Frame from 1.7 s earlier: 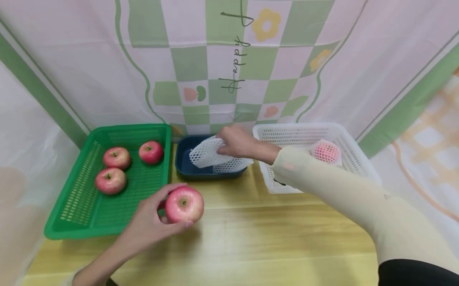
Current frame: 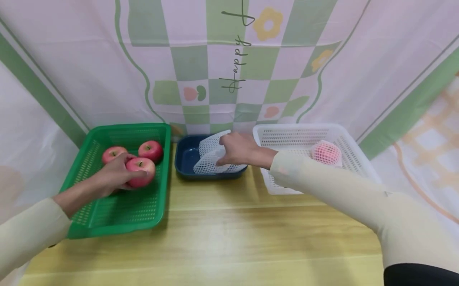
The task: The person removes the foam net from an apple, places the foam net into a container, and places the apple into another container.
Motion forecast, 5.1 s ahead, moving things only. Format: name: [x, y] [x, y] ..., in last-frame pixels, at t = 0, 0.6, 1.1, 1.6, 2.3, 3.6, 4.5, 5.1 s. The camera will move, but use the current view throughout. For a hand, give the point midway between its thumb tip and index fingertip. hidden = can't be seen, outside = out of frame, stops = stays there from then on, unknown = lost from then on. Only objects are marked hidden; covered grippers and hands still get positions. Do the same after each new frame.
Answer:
white foam net: [326, 154] [326, 154] [326, 154] [326, 154] [326, 154] [324, 154] [319, 151] [317, 150]
right hand: [231, 158] [258, 139] [298, 130] [333, 132] [343, 142] [339, 156] [334, 153] [330, 149]

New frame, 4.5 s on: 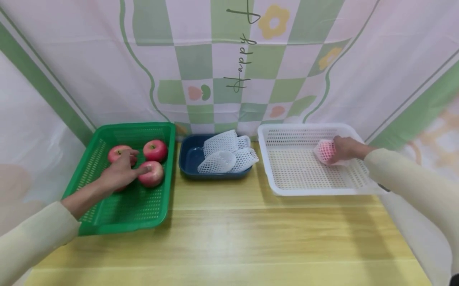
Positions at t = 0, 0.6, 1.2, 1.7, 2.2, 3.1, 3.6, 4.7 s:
red apple: [328, 151] [325, 150] [322, 151] [319, 142] [303, 146] [264, 178] [249, 198] [236, 218]
white foam net: [326, 152] [324, 151] [321, 152] [318, 142] [300, 146] [261, 178] [246, 198] [234, 218]
left hand: [153, 159] [153, 159] [151, 159] [162, 161] [175, 169] [202, 187] [211, 201] [221, 223]
right hand: [342, 154] [337, 150] [333, 153] [328, 144] [311, 148] [274, 179] [259, 198] [245, 217]

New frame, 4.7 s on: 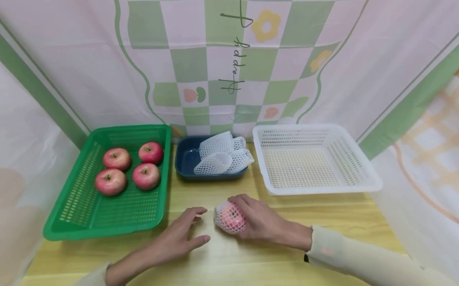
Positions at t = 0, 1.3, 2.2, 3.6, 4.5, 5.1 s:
red apple: [232, 218] [235, 217] [232, 217] [229, 220] [223, 221] [220, 220]
left hand: [218, 223] [219, 222] [221, 217] [229, 221] stops
right hand: [242, 217] [244, 217] [239, 219] [237, 220] [231, 220] [235, 219]

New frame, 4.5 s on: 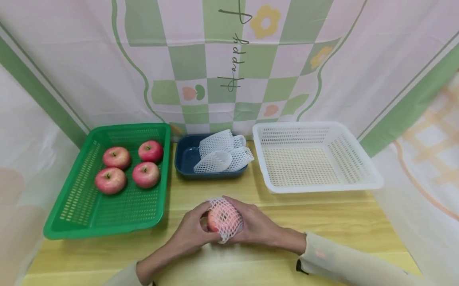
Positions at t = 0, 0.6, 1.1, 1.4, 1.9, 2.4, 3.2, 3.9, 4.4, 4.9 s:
red apple: [223, 219] [220, 219] [218, 218] [216, 217] [214, 216] [212, 217] [211, 219] [199, 215] [177, 203] [150, 191]
white foam net: [226, 218] [226, 219] [226, 217] [226, 216] [225, 214] [227, 213] [224, 165] [204, 135] [200, 137] [195, 148]
left hand: [232, 221] [231, 220] [229, 219] [229, 218] [226, 217] [224, 216] [225, 217] [214, 213] [191, 201] [163, 187]
right hand: [231, 218] [235, 218] [239, 216] [241, 215] [246, 211] [250, 205] [248, 162] [223, 131] [215, 131] [209, 142]

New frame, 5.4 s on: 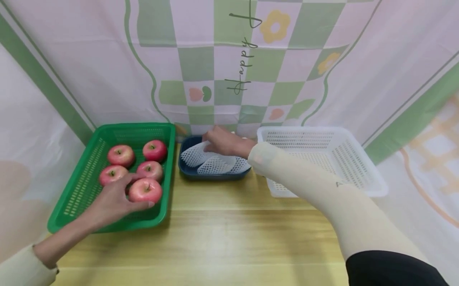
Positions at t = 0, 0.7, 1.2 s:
left hand: [160, 189] [163, 197] unknown

